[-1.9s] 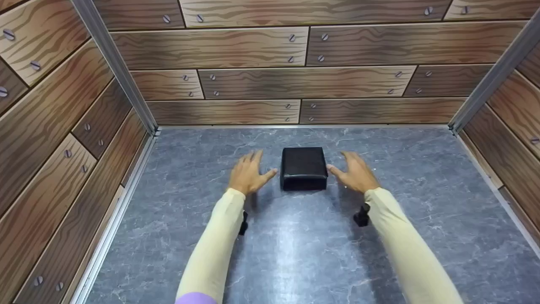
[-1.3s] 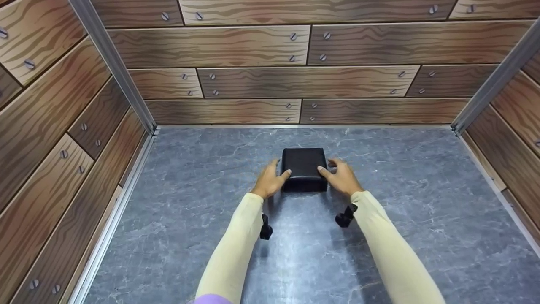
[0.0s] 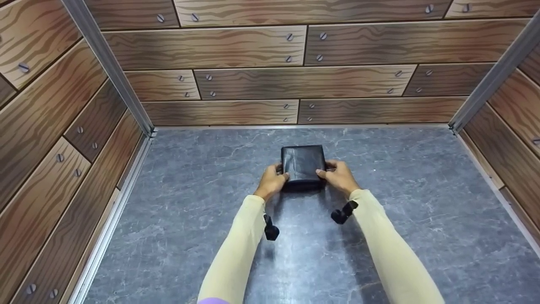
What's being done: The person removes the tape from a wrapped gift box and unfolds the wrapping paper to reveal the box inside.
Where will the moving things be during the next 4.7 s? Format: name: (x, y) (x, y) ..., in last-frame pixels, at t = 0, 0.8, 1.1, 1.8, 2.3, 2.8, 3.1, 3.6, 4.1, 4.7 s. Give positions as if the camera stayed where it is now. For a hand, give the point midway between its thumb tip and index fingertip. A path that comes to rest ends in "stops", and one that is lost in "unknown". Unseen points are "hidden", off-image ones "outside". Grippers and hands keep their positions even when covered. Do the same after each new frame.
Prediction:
left hand: (294, 172) (291, 161) (287, 160) (286, 163) (285, 163) (286, 164) (286, 168) (287, 174) (286, 175) (306, 177)
right hand: (326, 170) (329, 164) (331, 164) (332, 160) (332, 160) (330, 168) (327, 176) (325, 183) (326, 183) (323, 172)

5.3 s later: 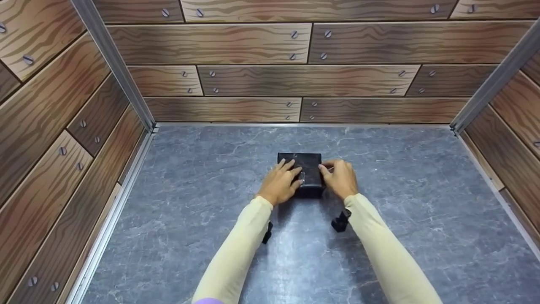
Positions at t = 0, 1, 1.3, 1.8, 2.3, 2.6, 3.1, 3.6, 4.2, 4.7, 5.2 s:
right hand: (325, 169) (324, 171) (325, 172) (327, 172) (331, 171) (332, 171) (334, 171) (335, 171) (341, 171) (344, 170) (326, 183)

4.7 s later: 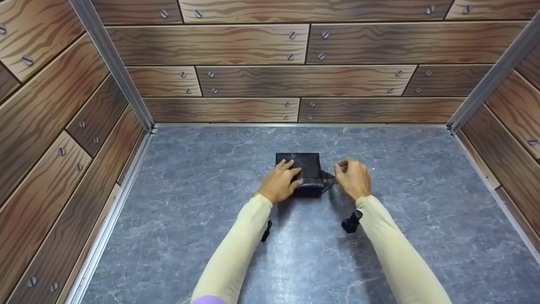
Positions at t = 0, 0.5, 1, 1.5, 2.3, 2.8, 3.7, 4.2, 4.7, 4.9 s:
right hand: (342, 170) (324, 182) (327, 183) (321, 180) (319, 176) (318, 170) (309, 172) (313, 172) (318, 170) (323, 170)

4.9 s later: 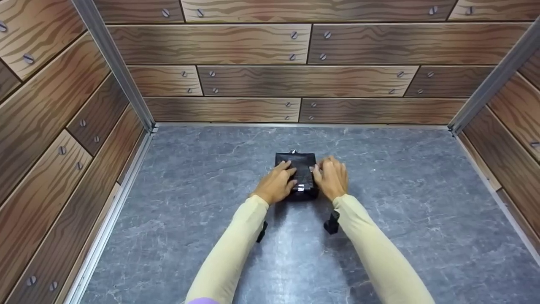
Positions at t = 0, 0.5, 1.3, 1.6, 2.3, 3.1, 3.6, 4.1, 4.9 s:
right hand: (324, 170) (330, 171) (334, 171) (334, 171) (329, 180) (321, 180) (319, 179) (321, 179) (315, 169)

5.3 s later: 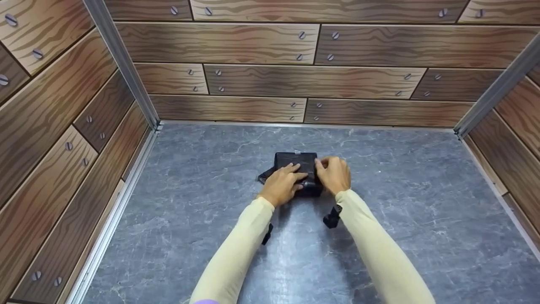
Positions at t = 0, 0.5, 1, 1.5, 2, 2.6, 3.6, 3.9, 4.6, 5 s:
black wrapping paper: (298, 173) (299, 173) (299, 173) (299, 172) (299, 170) (299, 171) (300, 174) (300, 180) (299, 189) (301, 200)
left hand: (312, 183) (312, 182) (312, 183) (312, 182) (312, 183) (284, 176) (280, 183) (280, 187) (282, 197) (282, 211)
right hand: (323, 165) (328, 168) (341, 170) (346, 172) (347, 170) (330, 177) (334, 181) (334, 179) (333, 189) (335, 207)

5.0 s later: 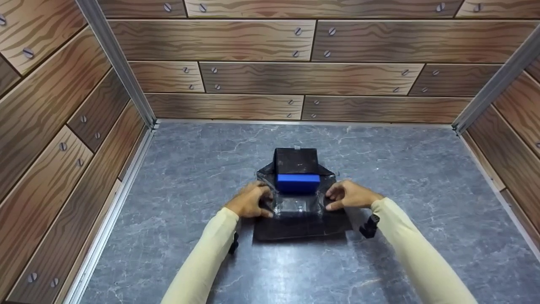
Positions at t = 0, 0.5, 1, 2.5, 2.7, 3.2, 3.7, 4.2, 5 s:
black wrapping paper: (299, 198) (298, 201) (299, 202) (299, 206) (300, 206) (299, 204) (300, 199) (298, 213) (299, 201)
left hand: (280, 209) (282, 212) (280, 217) (280, 205) (281, 201) (278, 194) (277, 190) (275, 197) (278, 180)
right hand: (333, 205) (332, 209) (330, 218) (330, 212) (329, 206) (328, 196) (328, 193) (327, 200) (325, 180)

